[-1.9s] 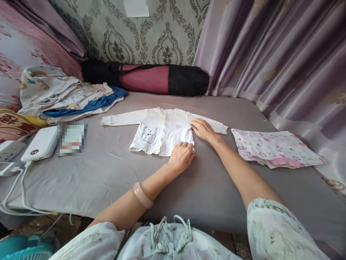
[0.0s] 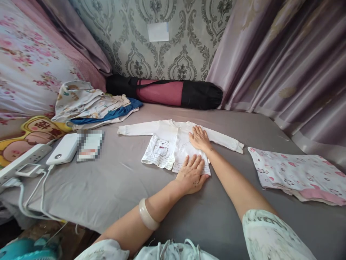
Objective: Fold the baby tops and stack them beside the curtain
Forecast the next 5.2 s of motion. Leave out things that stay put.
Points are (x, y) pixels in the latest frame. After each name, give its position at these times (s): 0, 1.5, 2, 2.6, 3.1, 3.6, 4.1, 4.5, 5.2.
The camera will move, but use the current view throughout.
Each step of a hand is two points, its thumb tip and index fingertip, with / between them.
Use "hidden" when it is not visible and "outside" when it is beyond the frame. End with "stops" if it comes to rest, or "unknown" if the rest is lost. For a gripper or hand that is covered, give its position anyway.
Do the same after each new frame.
left hand: (209, 176)/(205, 163) (138, 158)/(146, 151) (171, 175)/(169, 169) (171, 167)/(170, 170) (157, 158)/(162, 157) (150, 149)/(145, 153) (151, 152)/(142, 153) (146, 155)/(141, 155) (173, 145)/(169, 135)
right hand: (190, 134)/(192, 128) (174, 166)/(169, 168) (176, 174)/(177, 171) (183, 153)/(184, 159) (192, 156)/(188, 158) (203, 160)/(207, 163) (201, 162)/(211, 165) (204, 166)/(211, 171) (184, 145)/(186, 137)

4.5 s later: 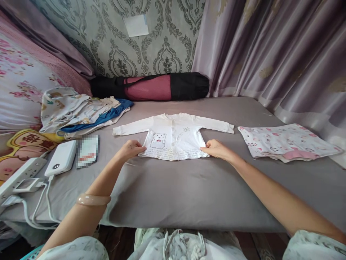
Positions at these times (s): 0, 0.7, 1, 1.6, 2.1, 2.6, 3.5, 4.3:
left hand: (147, 150)/(141, 151) (170, 136)/(165, 128) (170, 141)/(167, 132) (173, 169)/(172, 153) (167, 173)/(174, 168) (153, 161)/(161, 158) (153, 160)/(153, 149) (144, 160)/(143, 145)
right hand: (202, 150)/(209, 153) (181, 135)/(181, 127) (180, 139)/(179, 131) (182, 169)/(175, 156) (174, 163)/(171, 160) (172, 155)/(169, 160) (150, 126)/(152, 121) (147, 143)/(152, 134)

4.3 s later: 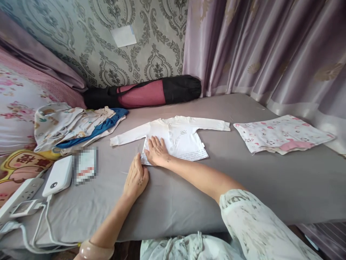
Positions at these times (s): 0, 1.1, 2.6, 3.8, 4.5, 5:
left hand: (144, 167)/(141, 152) (174, 153)/(169, 140) (189, 127)/(189, 121) (193, 128)/(191, 118) (162, 118)/(164, 120) (166, 126)/(167, 121)
right hand: (145, 150)/(149, 139) (182, 147)/(180, 137) (223, 118)/(223, 119) (196, 101)/(194, 105) (173, 111)/(169, 116) (194, 104)/(188, 106)

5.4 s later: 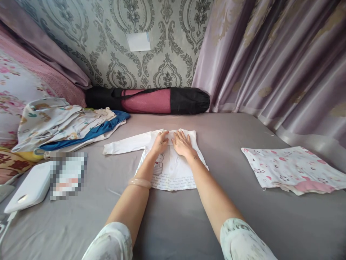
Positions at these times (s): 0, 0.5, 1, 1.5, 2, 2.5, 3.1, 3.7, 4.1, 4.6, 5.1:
left hand: (166, 139)/(169, 132) (165, 140)/(166, 134) (169, 138)/(170, 132) (173, 141)/(170, 136) (171, 142)/(166, 135) (160, 145)/(161, 137) (156, 143)/(157, 135) (154, 142)/(156, 135) (156, 144)/(158, 136) (160, 143)/(163, 137) (158, 143)/(163, 138)
right hand: (173, 139)/(174, 133) (181, 138)/(188, 133) (186, 135)/(190, 129) (185, 137)/(190, 132) (179, 139)/(183, 133) unknown

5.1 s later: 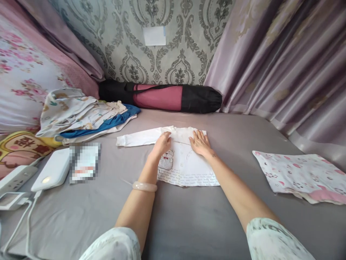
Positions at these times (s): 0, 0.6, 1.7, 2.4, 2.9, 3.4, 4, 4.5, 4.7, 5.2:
left hand: (169, 140)/(173, 135) (130, 135)/(127, 133) (121, 126)/(119, 126) (143, 113)/(141, 116) (178, 124)/(180, 126) (160, 136)/(163, 128) (162, 139)/(165, 130) (175, 135)/(175, 129) (176, 137)/(174, 131) (179, 137)/(177, 131)
right hand: (191, 137)/(195, 131) (173, 142)/(173, 135) (155, 141)/(159, 131) (160, 135)/(163, 126) (191, 126)/(181, 129) (184, 133)/(184, 130) (193, 135)/(192, 132) (179, 136)/(177, 128) (179, 139)/(177, 132) (182, 137)/(182, 131)

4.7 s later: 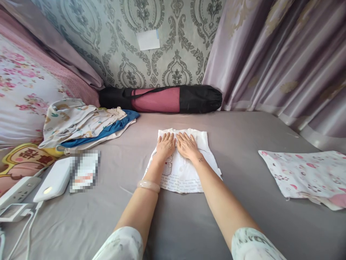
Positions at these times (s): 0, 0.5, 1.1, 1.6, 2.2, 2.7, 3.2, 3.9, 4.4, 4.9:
left hand: (175, 140)/(173, 134) (178, 140)/(176, 133) (174, 139)/(170, 134) (171, 138)/(164, 134) (178, 140)/(173, 134) (173, 139)/(169, 135) (160, 138)/(161, 130) (166, 135)/(168, 129) (173, 139)/(172, 135) (170, 148)/(168, 140)
right hand: (178, 142)/(176, 135) (182, 139)/(181, 133) (186, 138)/(190, 132) (192, 136)/(200, 133) (187, 136)/(190, 131) (181, 135)/(185, 131) (169, 136)/(171, 131) (173, 135)/(173, 127) (182, 135)/(182, 130) (192, 144)/(192, 136)

